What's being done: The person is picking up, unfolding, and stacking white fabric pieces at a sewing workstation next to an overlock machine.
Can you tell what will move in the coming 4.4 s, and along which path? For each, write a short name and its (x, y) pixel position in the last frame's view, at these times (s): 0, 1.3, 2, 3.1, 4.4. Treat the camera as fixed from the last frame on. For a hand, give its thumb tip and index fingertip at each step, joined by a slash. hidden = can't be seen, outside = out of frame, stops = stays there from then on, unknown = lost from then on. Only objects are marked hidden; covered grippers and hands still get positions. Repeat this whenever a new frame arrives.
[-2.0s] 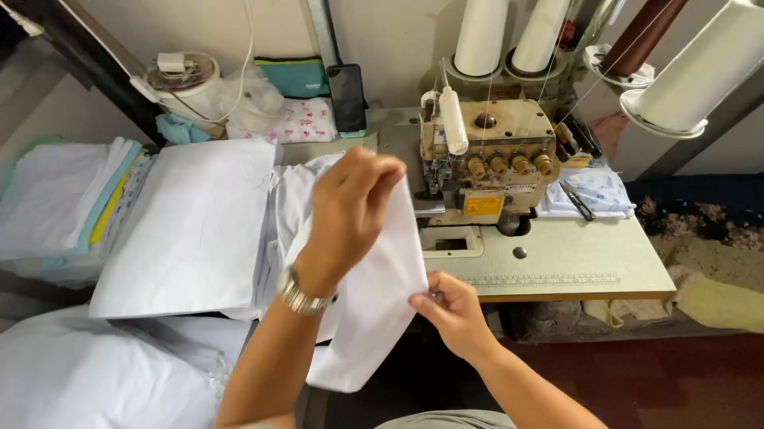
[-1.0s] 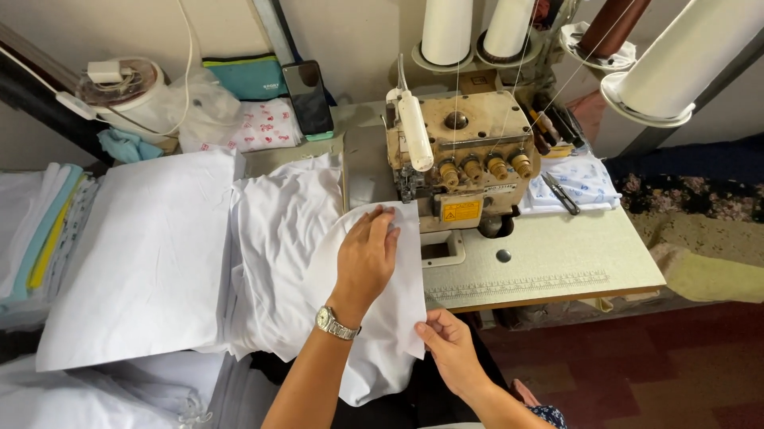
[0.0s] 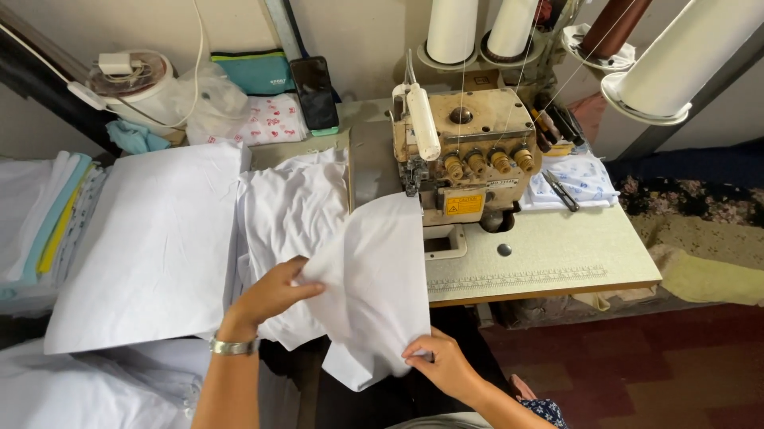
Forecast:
white fabric piece: (372, 284) (368, 277) (373, 269) (383, 266) (384, 247)
left hand: (323, 284)/(329, 272) (376, 390)/(384, 385) (348, 263)/(352, 257) (380, 218)/(382, 211) (378, 198)/(379, 193)
right hand: (407, 360)/(403, 358) (420, 352)/(399, 336) (412, 338)/(408, 336) (423, 331)/(420, 327) (420, 308)/(417, 305)

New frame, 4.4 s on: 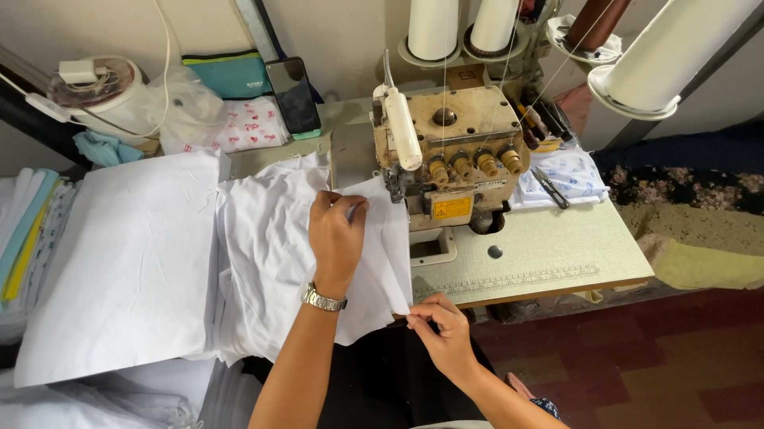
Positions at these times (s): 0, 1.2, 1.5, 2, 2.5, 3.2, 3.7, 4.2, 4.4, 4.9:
white fabric piece: (370, 256) (371, 216) (370, 203) (364, 192) (357, 188) (354, 186) (332, 211) (388, 276) (408, 266) (395, 284)
left hand: (362, 204)/(362, 199) (357, 203)/(357, 182) (356, 197)/(353, 175) (353, 184)/(345, 164) (344, 176)/(333, 162) (330, 170)/(328, 171) (300, 196)/(289, 188) (368, 292)/(366, 284) (390, 298)/(383, 298) (353, 276)/(366, 273)
right hand: (410, 318)/(407, 315) (406, 259)/(403, 254) (405, 243)/(404, 238) (404, 222)/(400, 215) (406, 215)/(400, 205) (415, 269)/(407, 262) (401, 271)/(395, 255) (411, 246)/(410, 252) (430, 225)/(426, 233) (429, 278)/(429, 266)

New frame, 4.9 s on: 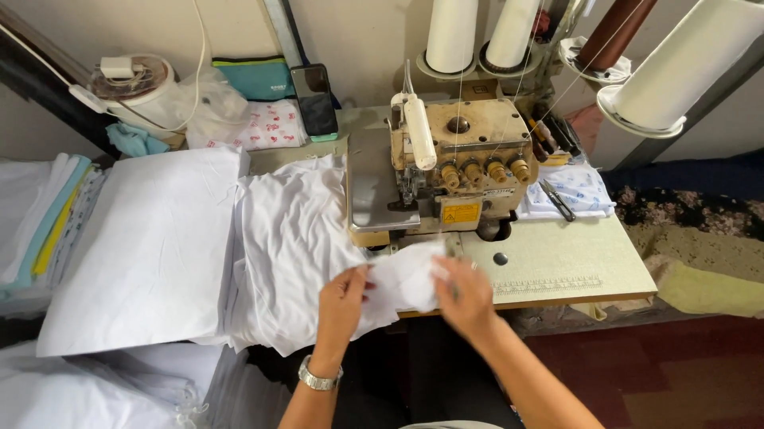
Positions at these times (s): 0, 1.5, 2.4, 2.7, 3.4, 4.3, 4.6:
white fabric piece: (403, 279) (325, 361) (343, 267) (348, 266) (351, 273) (356, 294) (350, 288)
left hand: (364, 268)/(376, 267) (205, 383)/(202, 364) (395, 248)/(391, 220) (390, 236)/(385, 209) (374, 266)/(378, 244) (362, 400)/(368, 391) (323, 374)/(327, 362)
right hand: (436, 274)/(437, 263) (468, 301)/(472, 304) (408, 254)/(422, 234) (416, 258)/(423, 249) (397, 333)/(386, 332) (411, 357)/(394, 348) (405, 343)/(397, 340)

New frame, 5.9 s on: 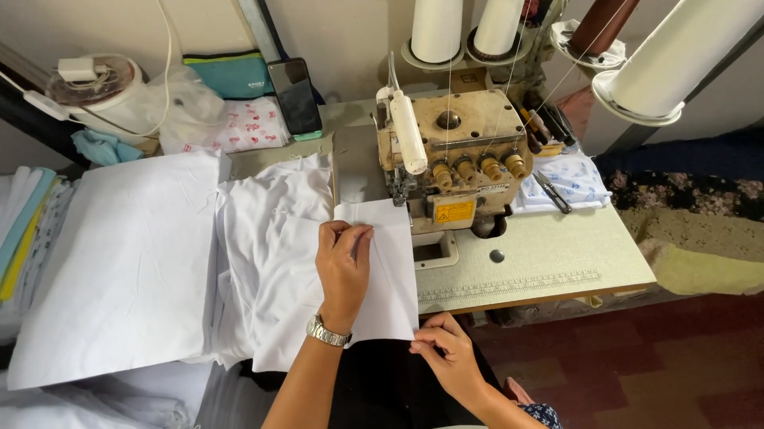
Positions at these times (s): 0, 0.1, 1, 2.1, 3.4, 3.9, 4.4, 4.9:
white fabric piece: (364, 284) (365, 284) (366, 269) (370, 223) (360, 191) (355, 188) (345, 195) (355, 264)
left hand: (367, 231)/(366, 226) (367, 229)/(366, 226) (365, 217)/(365, 214) (366, 213)/(363, 198) (352, 182)/(340, 164) (345, 178)/(333, 169) (325, 181)/(321, 177) (329, 266)/(323, 243)
right hand: (414, 343)/(412, 339) (413, 343)/(412, 340) (411, 330)/(411, 328) (408, 269)/(406, 266) (406, 226)/(402, 212) (417, 271)/(411, 259) (415, 284)/(405, 278) (388, 270)/(385, 235)

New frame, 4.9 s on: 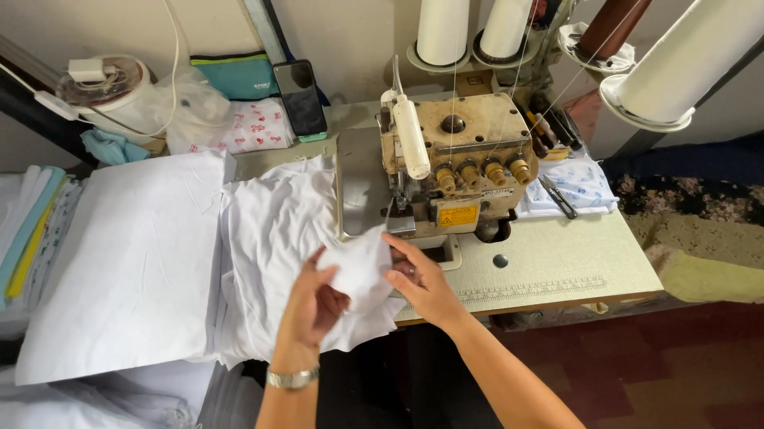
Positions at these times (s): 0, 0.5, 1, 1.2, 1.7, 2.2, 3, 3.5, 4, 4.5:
white fabric piece: (358, 268) (403, 269) (406, 278) (400, 300) (398, 381) outside (272, 275) stops
left hand: (332, 269)/(327, 246) (374, 292)/(373, 284) (403, 296)/(406, 286) (399, 328)/(387, 291) (368, 356)/(360, 346) unknown
right hand: (390, 274)/(388, 239) (429, 228)/(423, 231) (414, 301)/(419, 237) (401, 325)/(402, 322) (437, 296)/(434, 297) outside (271, 301)/(254, 281) (280, 312)/(264, 290) (180, 353)/(183, 338) (182, 346)/(183, 339)

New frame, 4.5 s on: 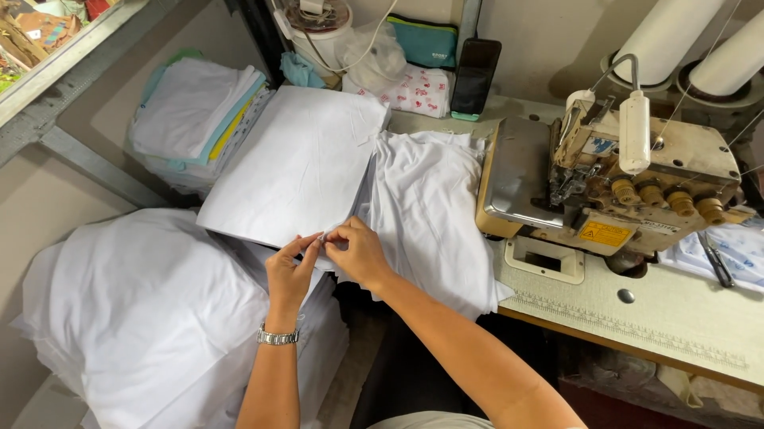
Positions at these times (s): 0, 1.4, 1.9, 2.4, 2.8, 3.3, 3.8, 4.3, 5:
white fabric piece: (298, 167) (299, 164) (300, 163) (300, 163) (300, 163) (297, 165) (298, 155) (196, 87) (517, 323)
left hand: (317, 243)/(320, 238) (310, 237)/(316, 235) (309, 236)/(312, 235) (313, 243)/(315, 234) (315, 234)/(313, 231) (307, 224)/(305, 222) (235, 165)/(236, 167) (156, 44)/(172, 63) (543, 249)/(545, 241)
right hand: (326, 247)/(328, 242) (321, 238)/(325, 238) (321, 238)/(325, 238) (319, 234)/(323, 232) (324, 234)/(327, 234) (346, 270)/(330, 252) (365, 296)/(344, 269) (455, 344)/(443, 321) (531, 326)/(535, 315)

